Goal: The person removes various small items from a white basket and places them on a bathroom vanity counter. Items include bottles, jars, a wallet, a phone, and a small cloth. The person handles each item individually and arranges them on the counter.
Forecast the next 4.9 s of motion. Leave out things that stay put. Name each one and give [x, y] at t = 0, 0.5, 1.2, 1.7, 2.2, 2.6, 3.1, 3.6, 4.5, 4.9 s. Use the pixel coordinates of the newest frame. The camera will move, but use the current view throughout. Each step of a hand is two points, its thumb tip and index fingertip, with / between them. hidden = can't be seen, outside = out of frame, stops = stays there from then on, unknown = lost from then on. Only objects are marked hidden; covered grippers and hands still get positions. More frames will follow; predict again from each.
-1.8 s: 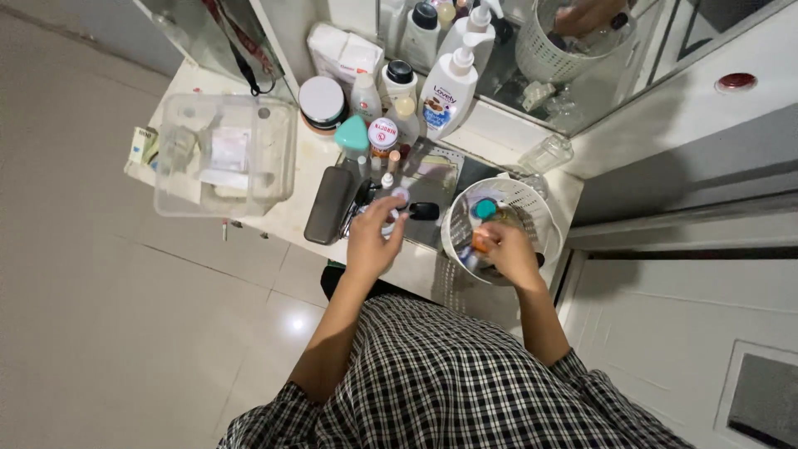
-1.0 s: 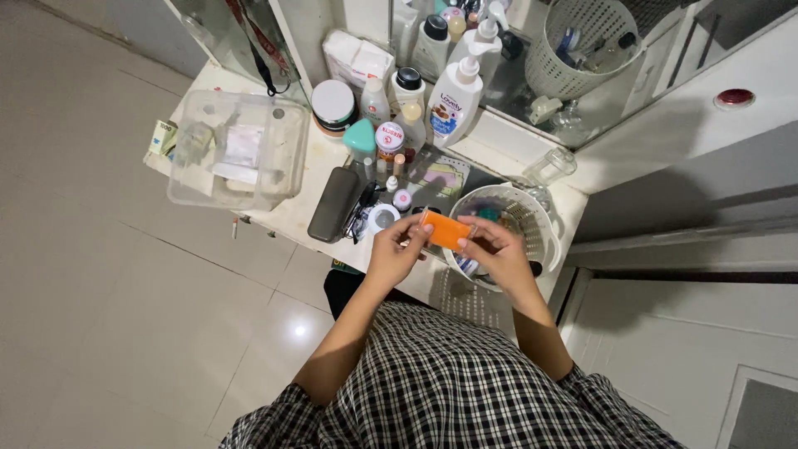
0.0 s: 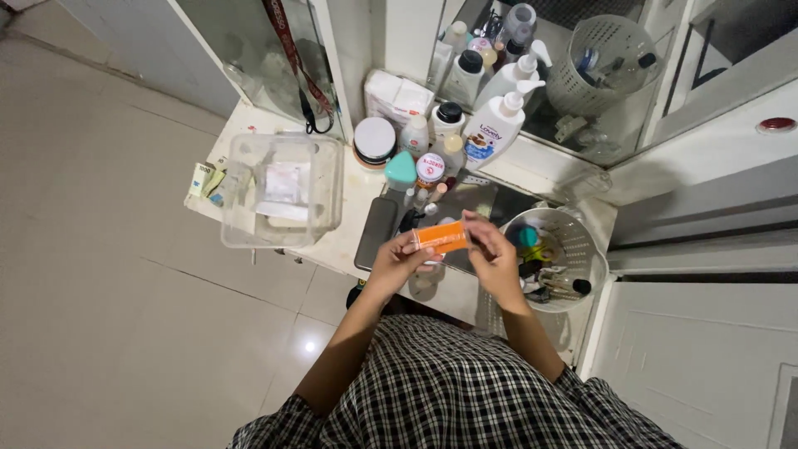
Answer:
small orange box: [441, 237] [412, 237] [399, 238] [401, 226] [410, 229] stops
yellow-handled scissors: [534, 254] [534, 254] [534, 254] [534, 254] [534, 254] [534, 254] [534, 254] [564, 258] [519, 274] [496, 262]
left hand: [435, 250]/[427, 232] [403, 244]/[397, 234] [393, 241]/[387, 231] [406, 229]/[400, 232] [463, 251]/[470, 233] [467, 268]/[470, 254] [468, 280]/[467, 267] [485, 276]/[487, 263] [517, 272]/[518, 263] [499, 284]/[477, 246]
right hand: [466, 246]/[462, 223] [419, 241]/[423, 216] [473, 230]/[476, 219] [516, 247]/[520, 237] [521, 274]/[520, 261] [508, 297]/[505, 272] [528, 298]/[519, 276] [536, 281]/[531, 274] [589, 255]/[586, 251] [568, 266]/[565, 264]

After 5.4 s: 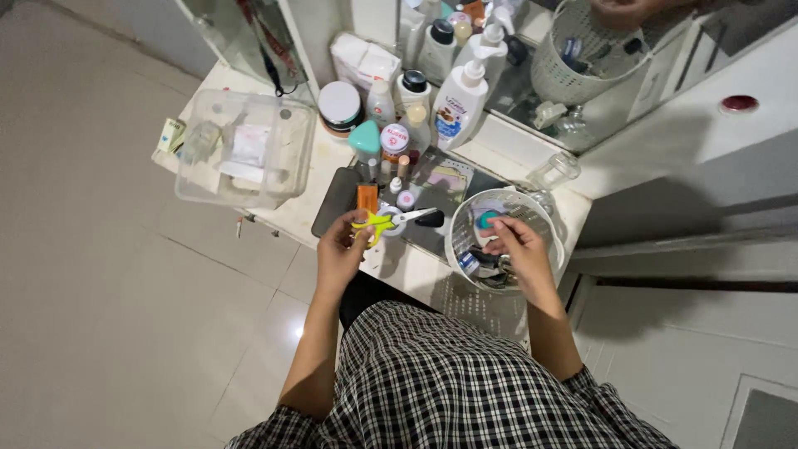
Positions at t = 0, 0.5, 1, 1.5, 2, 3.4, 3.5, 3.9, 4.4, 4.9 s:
yellow-handled scissors: [384, 223] [353, 218] [375, 210] [381, 211] stops
small blue jar with teal lid: [487, 221] [487, 221] [487, 221] [487, 221] [480, 224] [444, 240] [445, 235] [426, 222] stops
left hand: [370, 228]/[360, 212] [356, 228]/[331, 218] [370, 224]/[368, 207] [367, 210]/[372, 190] [417, 233]/[418, 208] [444, 256]/[440, 229] [437, 252]/[431, 218] [391, 237]/[385, 217] [379, 230]/[375, 212] [405, 245]/[402, 215]
right hand: [499, 222]/[490, 220] [478, 219]/[474, 217] [480, 214]/[479, 212] [491, 241]/[499, 236] [472, 235]/[485, 214] [447, 250]/[452, 225] [443, 247]/[445, 219] [430, 234]/[424, 216] [424, 233]/[420, 213] [473, 215]/[473, 198]

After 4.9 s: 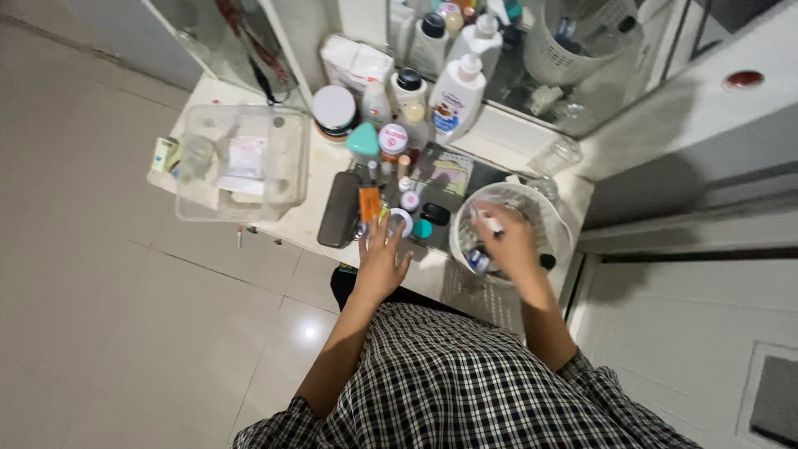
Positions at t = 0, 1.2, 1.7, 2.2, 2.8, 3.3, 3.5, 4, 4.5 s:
small blue jar with white lid: [479, 259] [489, 255] [511, 235] [488, 257] [380, 248] [344, 209] [343, 196] [405, 181] [441, 174]
left hand: [410, 256]/[404, 224] [471, 256]/[464, 231] [469, 257]/[463, 228] [500, 283]/[493, 240] [396, 263]/[375, 236] [353, 222]/[335, 196] [348, 208]/[334, 181] [403, 197]/[408, 163] [433, 170]/[439, 165]
right hand: [478, 219]/[476, 201] [508, 263]/[481, 238] [521, 232]/[512, 212] [502, 246]/[490, 233] [460, 249]/[446, 240] [432, 210]/[426, 203] [429, 209]/[427, 199] [473, 210]/[474, 208] [486, 222]/[489, 219]

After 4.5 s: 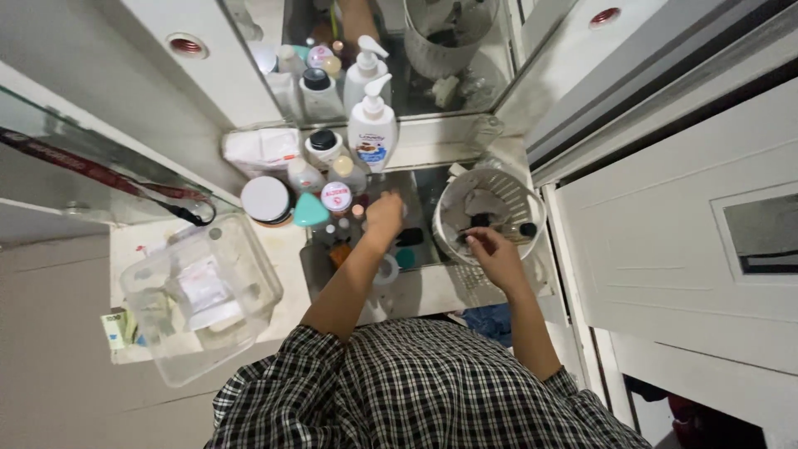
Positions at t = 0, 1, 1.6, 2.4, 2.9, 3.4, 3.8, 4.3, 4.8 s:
slim black rectangular case: hidden [474, 235] [468, 259] [422, 290] [419, 293] [428, 300] [437, 295] [435, 289] [416, 289]
left hand: [391, 207]/[394, 199] [445, 248]/[425, 228] [479, 276]/[460, 257] [429, 299]/[415, 285] [428, 292]/[412, 286] [440, 291]/[426, 286] [445, 296]/[431, 285] [446, 287]/[425, 282] [424, 286]/[406, 281]
right hand: [467, 238]/[467, 232] [481, 236]/[480, 233] [477, 270]/[459, 242] [498, 231]/[489, 221] [487, 234]/[479, 229] [477, 259]/[462, 244] [456, 289]/[438, 269] [450, 268]/[442, 263] [483, 224]/[475, 217]

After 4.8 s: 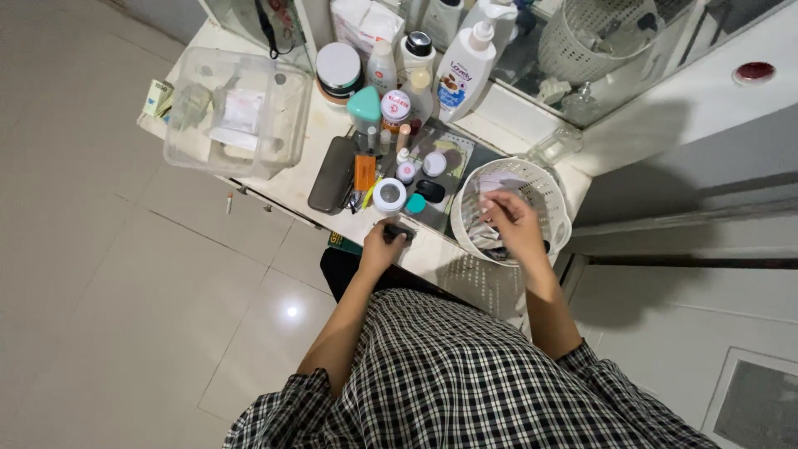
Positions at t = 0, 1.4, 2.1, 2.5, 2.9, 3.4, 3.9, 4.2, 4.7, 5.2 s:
clear bottle with black cap and yellow label: [527, 243] [527, 243] [508, 229] [503, 229] [444, 208] [437, 213] [433, 215] [447, 211] stops
small white cloth: hidden [494, 205] [506, 196] [506, 196] [506, 196] [506, 196] [506, 196] [506, 196] [520, 197] [508, 231]
left hand: [404, 233]/[393, 220] [417, 226]/[415, 213] [424, 216]/[426, 203] [466, 229]/[475, 211] [428, 221]/[417, 198] [383, 196]/[379, 170] [388, 204]/[392, 186] [409, 219]/[411, 187] [433, 221]/[432, 195] [432, 226]/[429, 205]
right hand: [487, 202]/[485, 194] [496, 207]/[498, 186] [510, 238]/[511, 225] [509, 235]/[511, 199] [454, 206]/[461, 187] [433, 215]/[438, 199] [428, 217]/[436, 195] [441, 225]/[446, 200] [504, 219]/[492, 201] [498, 231]/[488, 195]

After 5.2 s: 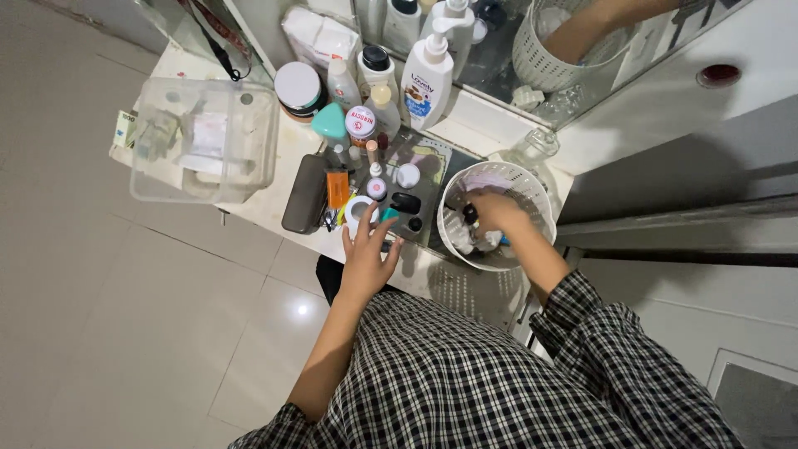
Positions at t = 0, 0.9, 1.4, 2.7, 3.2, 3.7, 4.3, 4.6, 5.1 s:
small white cloth: [487, 238] [486, 243] [486, 237] [461, 215] stops
small flat black item with yellow mark: hidden [466, 206] [466, 206] [468, 212] [495, 200] [411, 212] [341, 179] [353, 170] [346, 158]
left hand: [401, 242]/[397, 221] [398, 240]/[393, 217] [395, 239]/[390, 217] [389, 241]/[383, 219] [418, 237]/[419, 215] [410, 222]/[409, 201] [347, 184]/[345, 172] [351, 177]/[352, 164] [358, 181]/[360, 163]
right hand: [477, 239]/[466, 203] [496, 215]/[492, 207] [481, 242]/[478, 229] [469, 224]/[466, 214] [499, 203]/[510, 190] [419, 231]/[423, 202] [435, 169]/[440, 157] [464, 192]/[468, 187] [468, 225]/[480, 195]

